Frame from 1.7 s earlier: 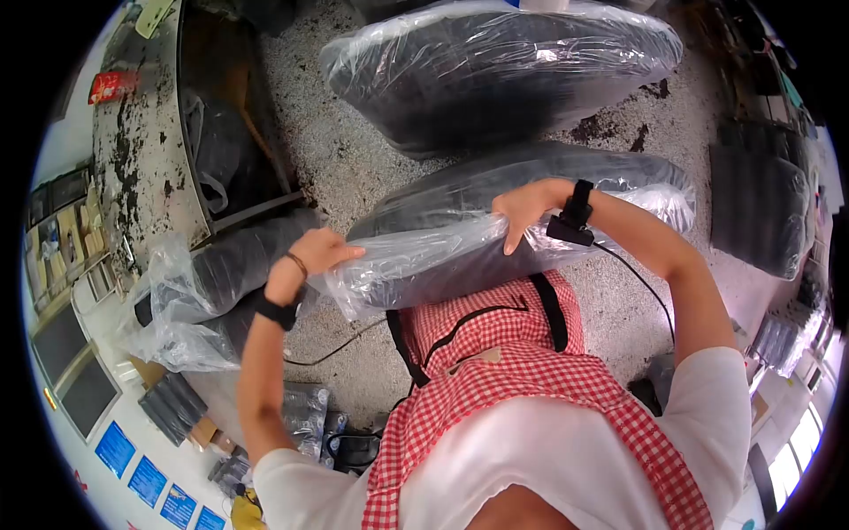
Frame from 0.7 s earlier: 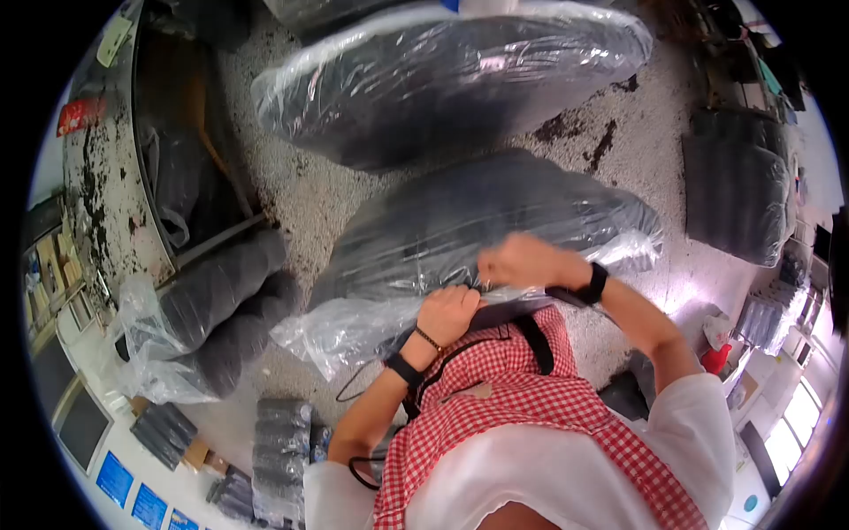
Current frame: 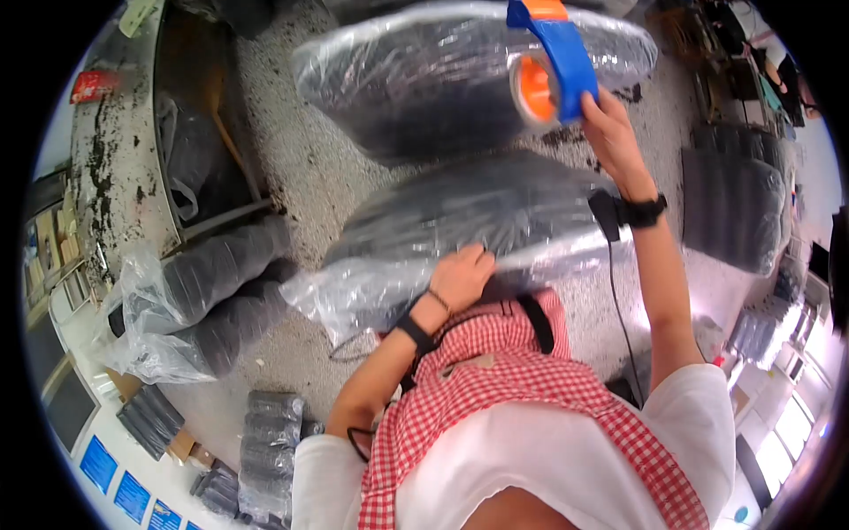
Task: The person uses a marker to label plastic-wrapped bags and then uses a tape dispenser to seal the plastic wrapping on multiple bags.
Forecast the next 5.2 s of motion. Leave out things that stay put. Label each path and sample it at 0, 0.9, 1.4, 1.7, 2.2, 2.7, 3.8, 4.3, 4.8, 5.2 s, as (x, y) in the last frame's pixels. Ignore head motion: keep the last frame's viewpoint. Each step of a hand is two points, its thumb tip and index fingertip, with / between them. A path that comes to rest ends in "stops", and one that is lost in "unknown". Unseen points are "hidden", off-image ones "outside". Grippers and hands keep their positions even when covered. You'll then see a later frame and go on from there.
blue and orange tape dispenser: (553, 64) (527, 318) (525, 82) outside outside hidden outside (422, 214) (449, 320) (518, 340)
plastic-wrapped black bundle: (471, 238) (475, 193) (476, 213) (471, 202) (473, 205) (478, 223) (469, 224) (476, 234) (473, 207) (485, 265)
left hand: (494, 265)/(484, 265) (477, 176)/(465, 180) (467, 225)/(447, 207) (395, 226)/(368, 195) (364, 209)/(369, 199) (378, 261)/(374, 243) (391, 270)/(379, 265) (391, 277)/(377, 273) (377, 230)/(363, 224) (432, 343)/(415, 322)
right hand: (580, 80)/(560, 78) (535, 334)/(533, 332) (556, 109)/(563, 101) (430, 56)/(435, 21) (379, 247)/(383, 230) (379, 270)/(388, 243) outside (383, 202)/(384, 215) (440, 342)/(449, 341) (512, 337)/(518, 336)

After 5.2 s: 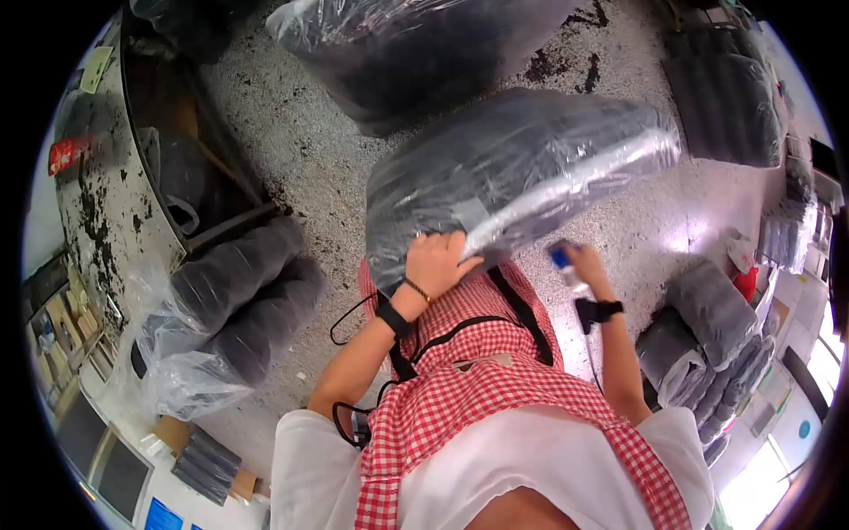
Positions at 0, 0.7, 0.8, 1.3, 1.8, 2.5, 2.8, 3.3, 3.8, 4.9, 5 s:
blue and orange tape dispenser: (565, 262) (577, 305) (560, 300) (520, 168) (487, 159) (506, 221) (593, 235) (583, 231) (679, 194) (167, 233) (144, 246)
plastic-wrapped black bundle: (511, 183) (497, 228) (482, 216) (468, 205) (463, 182) (465, 196) (470, 212) (471, 211) (514, 206) (472, 84) (472, 84)
left hand: (481, 258)/(455, 239) (483, 335)/(483, 333) (470, 328)/(468, 324) (476, 203)/(469, 202) (473, 184)/(464, 180) (476, 238)/(471, 238) (406, 294)/(399, 296) (414, 310)/(416, 308) (437, 330)/(420, 318) (237, 377)/(226, 408) (216, 380)/(204, 413)
right hand: (561, 249)/(567, 250) (573, 293)/(578, 294) (557, 294)/(563, 293) (514, 193)/(522, 185) (482, 174)/(489, 164) (510, 230)/(510, 227) (579, 235)/(587, 233) (579, 237)/(575, 238) (674, 193)/(667, 188) (171, 238)/(173, 221) (159, 254)/(155, 243)

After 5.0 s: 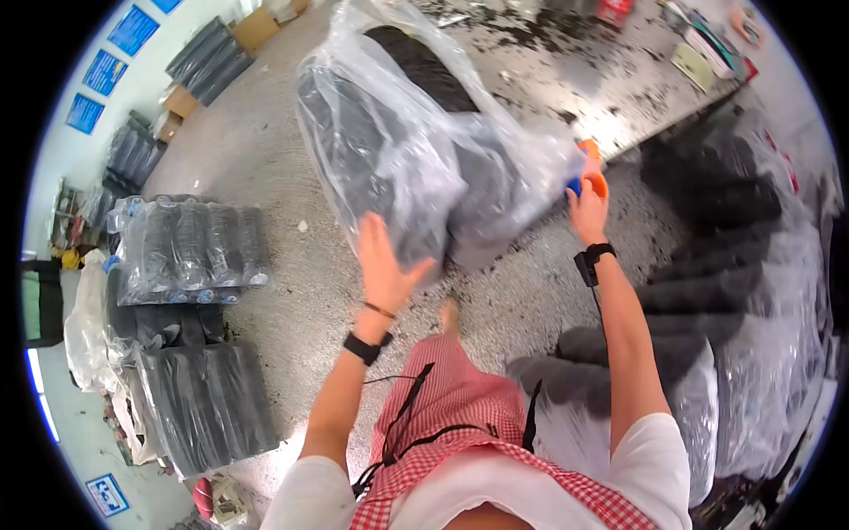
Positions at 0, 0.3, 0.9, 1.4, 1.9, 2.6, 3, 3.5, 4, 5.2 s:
blue and orange tape dispenser: (588, 172) (551, 133) (557, 135) (557, 135) (557, 135) (557, 135) (557, 135) (557, 135) (557, 135) (528, 332)
plastic-wrapped black bundle: (374, 166) (375, 176) (384, 193) (420, 258) (447, 271) (376, 217) (382, 247) (395, 242) (398, 256) (378, 301)
left hand: (430, 256)/(377, 212) (409, 212)/(383, 188) (406, 345)/(400, 322) (411, 317)/(434, 323) (306, 349)/(327, 334) (370, 375)/(392, 370) (402, 341)/(426, 340) (417, 341)/(434, 326) (435, 331)/(432, 318) (406, 354)/(412, 345)
right hand: (572, 188)/(583, 186) (557, 162)/(562, 152) (355, 332)/(380, 282) (407, 481)/(420, 484) (444, 390)/(422, 387) (407, 349)/(398, 344) (422, 376)/(424, 365) (406, 352)/(434, 339) (430, 333)/(451, 336) (555, 351)/(540, 344)

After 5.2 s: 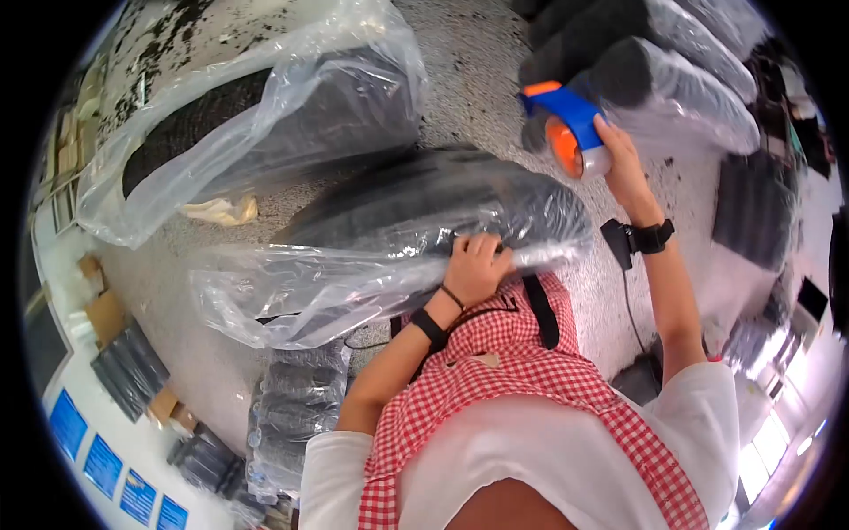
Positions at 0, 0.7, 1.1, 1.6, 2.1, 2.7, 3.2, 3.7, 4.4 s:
blue and orange tape dispenser: (568, 127) (552, 334) (510, 278) (401, 236) (399, 220) (392, 211) (321, 261) (387, 319) (249, 13)
plastic-wrapped black bundle: (411, 245) (384, 227) (393, 244) (360, 283) (349, 279) (349, 272) (341, 284) (346, 262) (301, 249)
left hand: (510, 254)/(502, 243) (490, 176)/(483, 174) (494, 217)/(484, 184) (339, 297)/(328, 270) (256, 311)/(265, 310) (348, 284)/(337, 278) (347, 263)/(343, 264) (336, 238)/(334, 239) (272, 316)/(255, 291)
right hand: (595, 112)/(573, 120) (561, 347)/(561, 340) (502, 261)/(510, 259) (394, 259)/(408, 249) (397, 251)/(416, 241) (403, 246)/(417, 232) (333, 224)/(340, 237) (388, 315)/(403, 314) (251, 28)/outside

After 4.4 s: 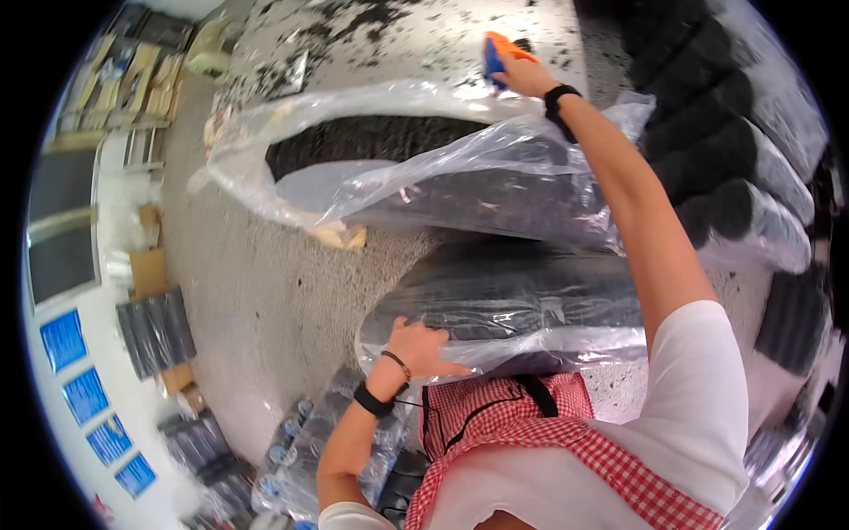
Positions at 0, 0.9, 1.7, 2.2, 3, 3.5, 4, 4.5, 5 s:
blue and orange tape dispenser: (505, 60) (508, 77) (508, 77) (508, 77) (505, 74) (633, 222) (436, 317) (461, 427) (485, 379)
plastic-wrapped black bundle: (511, 311) (546, 300) (582, 303) (564, 302) (489, 315) (512, 313) (527, 326) (523, 298) (542, 312)
left hand: (461, 366)/(437, 335) (447, 316)/(446, 303) (447, 351)/(449, 311) (439, 348)/(442, 333) (443, 350)/(432, 346) (441, 335)/(431, 327) (441, 362)/(432, 353) (440, 312)/(429, 300) (466, 359)/(445, 338)
right hand: (495, 73)/(498, 40) (445, 341)/(457, 329) (437, 342)/(445, 325) (441, 365)/(455, 342) (486, 86)/(492, 85) (683, 251)/(654, 234) (444, 294)/(440, 309) (468, 442)/(473, 436) (492, 375)/(502, 369)

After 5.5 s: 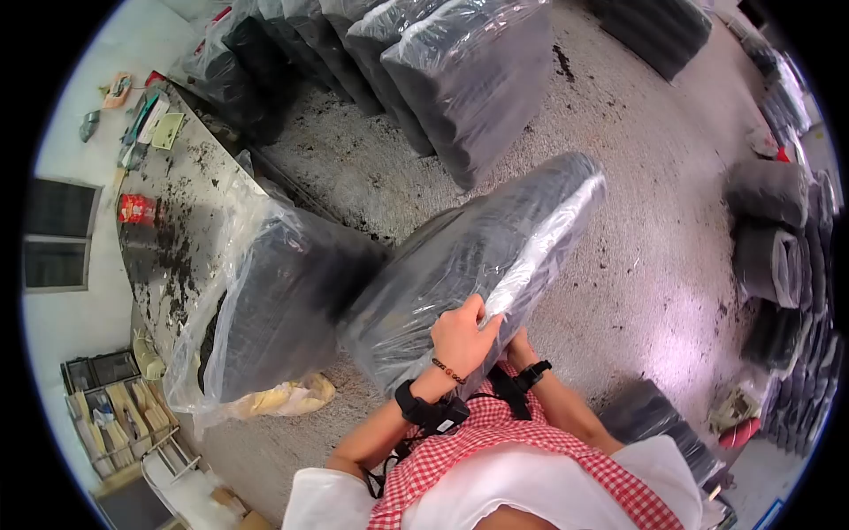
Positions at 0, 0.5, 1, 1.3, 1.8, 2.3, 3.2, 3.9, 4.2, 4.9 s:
blue and orange tape dispenser: (437, 313) (493, 204) (539, 110) (471, 70) (233, 186) (228, 223) stops
plastic-wrapped black bundle: (471, 278) (540, 166) (506, 90) (496, 89) (477, 117) (477, 117) (477, 117) hidden hidden hidden
plastic-wrapped black bundle: (272, 311) (272, 311) (272, 311) (272, 311) (272, 311) (285, 321) (302, 335) (321, 357) (323, 347) (337, 350)
left hand: (499, 313)/(476, 317) (530, 122)/(509, 125) (471, 106)/(459, 72) (445, 141)/(434, 113) (233, 311)/(199, 296) (223, 300)/(221, 296) (239, 328)/(238, 319) (275, 323)/(251, 303) (289, 319)/(283, 307) (287, 318)/(283, 312)
right hand: (506, 308)/(494, 306) (574, 204)/(571, 207) (537, 109)/(540, 116) (478, 79)/(484, 83) (247, 192)/(240, 184) (231, 165)/(235, 175) (274, 255)/(264, 242) (316, 306)/(317, 310) (295, 297)/(293, 297) (299, 322)/(303, 306)

